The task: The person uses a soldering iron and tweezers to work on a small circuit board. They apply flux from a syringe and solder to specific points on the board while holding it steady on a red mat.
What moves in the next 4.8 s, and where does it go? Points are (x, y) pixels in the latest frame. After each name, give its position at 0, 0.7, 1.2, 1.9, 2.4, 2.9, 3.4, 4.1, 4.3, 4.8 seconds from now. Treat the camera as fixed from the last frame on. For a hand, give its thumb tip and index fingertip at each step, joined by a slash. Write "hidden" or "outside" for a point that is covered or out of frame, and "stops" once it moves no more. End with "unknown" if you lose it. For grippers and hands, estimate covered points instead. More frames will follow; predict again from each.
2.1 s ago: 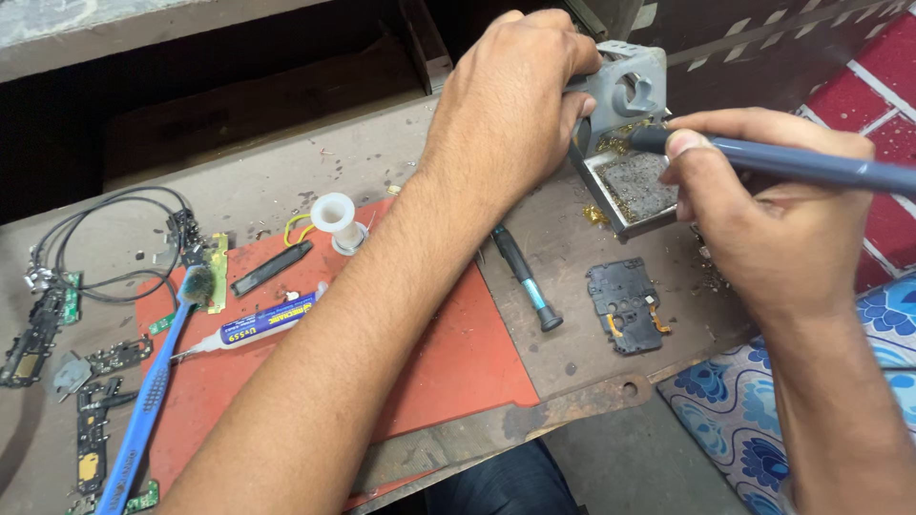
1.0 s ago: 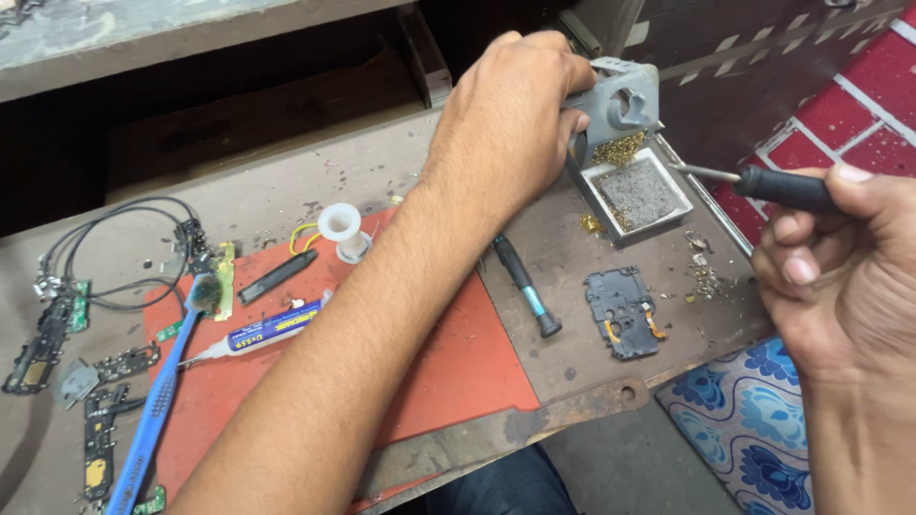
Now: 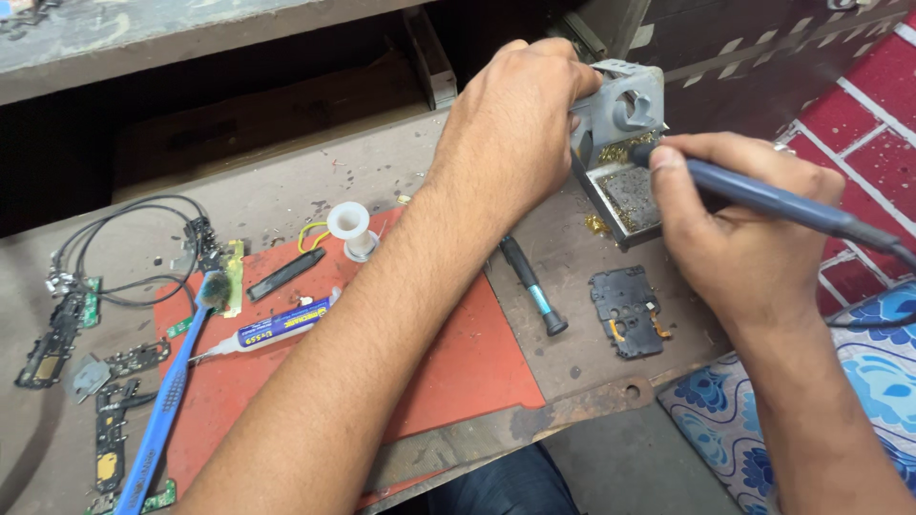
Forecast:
blue soldering iron: (751, 193) (642, 268) (590, 260) (564, 258) stops
white solder wire spool: (353, 230) (353, 230) (353, 250) (321, 248) stops
left hand: (564, 121)/(594, 80) (410, 265)/(401, 195) (363, 257)/(378, 208) (333, 259)/(331, 197) stops
right hand: (664, 145)/(670, 135) (579, 258)/(568, 225) (540, 253)/(530, 248) (525, 251)/(515, 247) (513, 241)/(505, 239) (513, 237)/(503, 239) (514, 240)/(506, 239) stops

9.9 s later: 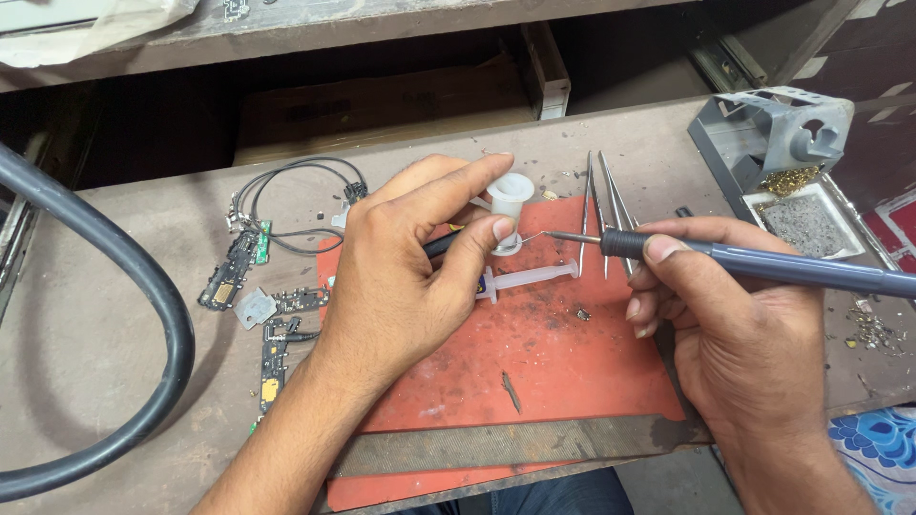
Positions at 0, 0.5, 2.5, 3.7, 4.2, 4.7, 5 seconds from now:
blue soldering iron: (728, 260) (728, 259) (727, 261) (740, 252) (778, 232) (757, 232) (734, 231)
white solder wire spool: (508, 206) (508, 206) (509, 206) (469, 176) (507, 166) (512, 171) (512, 171)
flux syringe with blue label: (495, 282) (495, 282) (495, 282) (495, 282) (495, 282) (495, 282) (477, 290)
left hand: (498, 217)/(508, 161) (498, 218)/(507, 163) (497, 219)/(506, 164) (469, 185)/(470, 138) (506, 175)/(498, 150) (428, 218)/(443, 193) (469, 308)/(469, 274)
right hand: (665, 247)/(650, 233) (666, 248)/(650, 231) (664, 250)/(648, 233) (699, 240)/(678, 225) (731, 213)/(706, 195) (713, 212)/(690, 193) (690, 214)/(666, 194)

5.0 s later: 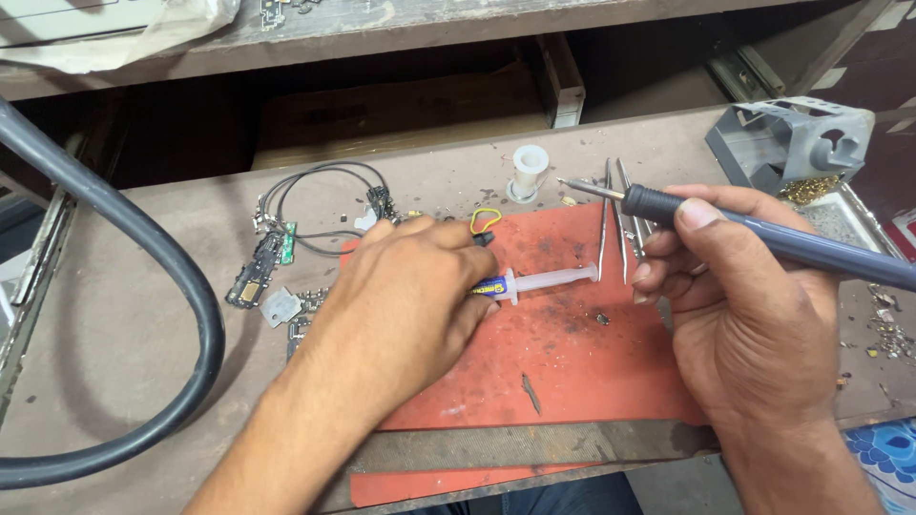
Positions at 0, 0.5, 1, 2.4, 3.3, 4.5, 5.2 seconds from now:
blue soldering iron: (747, 232) (739, 231) (692, 251) (677, 260) (774, 238) (785, 228) (770, 231)
flux syringe with blue label: (494, 288) (357, 245) (353, 282) (358, 265) stops
small dark circuit board with yellow patch: (298, 371) (298, 371) (298, 371) (287, 265) (560, 260) (522, 171) (529, 275)
left hand: (485, 305)/(485, 273) (366, 267)/(332, 255) (347, 247)/(348, 233) (276, 287)/(258, 278) (529, 243)/(542, 246) (510, 195)/(518, 190) (500, 229)/(508, 213)
right hand: (703, 215)/(679, 196) (699, 216)/(676, 195) (634, 242)/(610, 222) (608, 250)/(582, 229) (745, 225)/(717, 205) (762, 217)/(729, 204) (739, 217)/(713, 194)

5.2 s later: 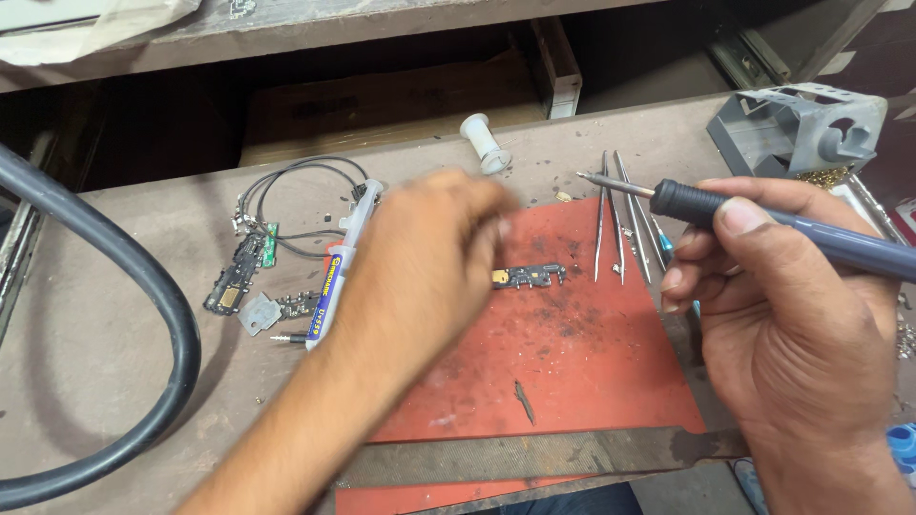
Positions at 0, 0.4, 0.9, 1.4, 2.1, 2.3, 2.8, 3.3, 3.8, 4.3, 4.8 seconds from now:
blue soldering iron: (783, 229) (799, 227) (802, 229) (727, 267) (722, 293) (812, 226) (860, 194) (844, 189) (716, 293) (703, 301) (699, 299)
white solder wire spool: (485, 143) (498, 148) (555, 157) (549, 163) stops
metal tweezers: (607, 216) (607, 216) (607, 216) (607, 216) (607, 216) (607, 216) (635, 211) (539, 110) (484, 175) (475, 189) (479, 192)
left hand: (492, 227)/(501, 210) (487, 145)/(488, 113) (554, 166)/(590, 118) (494, 274)/(512, 254) (498, 275)/(496, 258) (544, 227)/(548, 219) (580, 226)/(587, 216) (521, 195)/(501, 199) (496, 221)/(511, 205) (512, 244)/(496, 239) (512, 244)/(478, 252)
right hand: (749, 214)/(721, 188) (765, 215)/(735, 198) (773, 218)/(741, 196) (665, 263)/(644, 241) (644, 286)/(642, 254) (768, 228)/(762, 197) (843, 200)/(827, 176) (841, 206)/(819, 183) (630, 282)/(621, 258) (611, 297)/(607, 272) (605, 302)/(597, 271)

